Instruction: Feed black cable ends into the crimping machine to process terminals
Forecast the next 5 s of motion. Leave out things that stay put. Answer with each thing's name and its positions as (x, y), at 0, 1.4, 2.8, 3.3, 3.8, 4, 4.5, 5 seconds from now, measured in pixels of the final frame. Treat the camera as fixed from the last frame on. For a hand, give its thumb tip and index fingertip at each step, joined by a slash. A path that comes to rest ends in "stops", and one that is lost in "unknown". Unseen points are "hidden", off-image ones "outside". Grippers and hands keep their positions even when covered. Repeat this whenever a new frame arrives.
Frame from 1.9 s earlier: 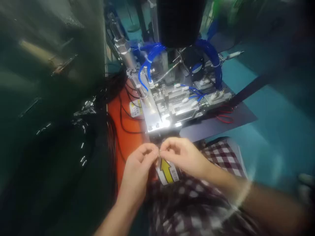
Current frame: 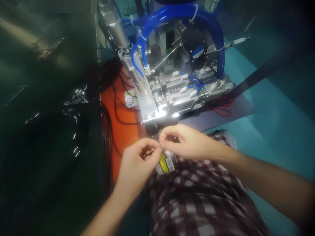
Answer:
black cable with stripped wire ends: (160, 147) (158, 135) (160, 134) (161, 135) (159, 134) (160, 134) (163, 132) (162, 132)
left hand: (163, 149)/(161, 151) (157, 136)/(156, 141) (164, 135)/(161, 140) (155, 138)/(158, 140) (155, 137)/(157, 136) (154, 137)/(157, 136) (155, 137)/(162, 133) (153, 139)/(161, 133)
right hand: (165, 145)/(163, 151) (166, 130)/(167, 136) (161, 133)/(160, 134) (165, 126)/(164, 131) (164, 124)/(171, 136) (164, 126)/(170, 135) stops

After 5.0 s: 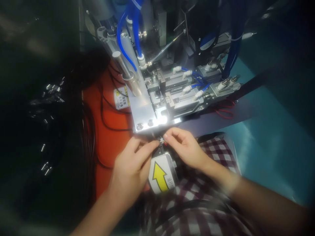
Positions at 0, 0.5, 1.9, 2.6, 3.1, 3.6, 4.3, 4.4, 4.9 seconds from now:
right hand: (164, 135)/(169, 145) (164, 135)/(168, 144) (164, 134)/(168, 144) (164, 134)/(169, 144) (163, 134)/(169, 144) (163, 134)/(169, 144) (164, 145)/(166, 149) (166, 145)/(166, 149) (168, 142)/(167, 147)

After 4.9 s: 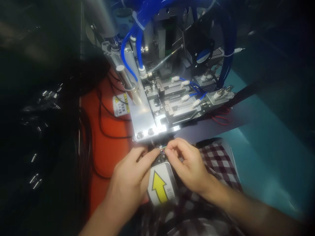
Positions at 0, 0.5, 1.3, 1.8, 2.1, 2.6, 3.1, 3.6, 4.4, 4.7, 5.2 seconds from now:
right hand: (168, 150)/(167, 155) (169, 148)/(167, 153) (169, 149)/(168, 153) (169, 149)/(168, 153) (170, 150)/(170, 154) (170, 150)/(170, 154) (166, 148)/(170, 152) (161, 142)/(162, 149) (160, 146)/(162, 149) (161, 145)/(163, 149) (165, 141)/(165, 149)

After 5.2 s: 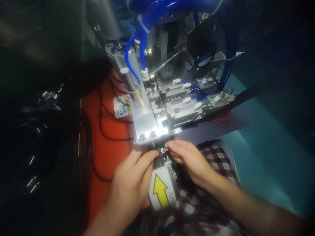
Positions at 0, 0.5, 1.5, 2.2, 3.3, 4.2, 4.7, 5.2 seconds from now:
right hand: (166, 143)/(166, 152) (168, 140)/(170, 153) (170, 137)/(168, 149) (167, 143)/(170, 153) (164, 149)/(167, 155) (166, 150)/(171, 154) (167, 141)/(173, 150) (165, 144)/(170, 151)

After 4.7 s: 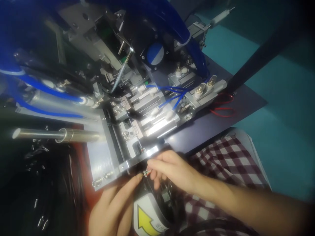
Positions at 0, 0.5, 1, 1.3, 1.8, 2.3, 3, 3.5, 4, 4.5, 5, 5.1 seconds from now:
black cable with stripped wire ends: (146, 174) (143, 176) (142, 176) (143, 176) (142, 178) (141, 179) stops
right hand: (148, 164)/(151, 178) (147, 167)/(150, 177) (146, 168)/(148, 177) (150, 169)/(147, 173) (149, 171)/(149, 179) (145, 171)/(148, 175) (145, 168)/(148, 175) (142, 168)/(149, 178) (139, 174)/(142, 178) (141, 174)/(145, 178) stops

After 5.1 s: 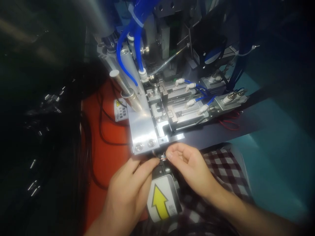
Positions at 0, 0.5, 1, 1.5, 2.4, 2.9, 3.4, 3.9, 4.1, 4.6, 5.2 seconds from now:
right hand: (165, 153)/(167, 159) (166, 148)/(167, 154) (166, 156)/(168, 163) (166, 157)/(169, 163) (167, 159)/(169, 161) (171, 161)/(171, 163) (173, 158)/(170, 164) (170, 158)/(169, 163) (170, 157)/(169, 163) (170, 159)/(171, 164) (168, 156)/(170, 163)

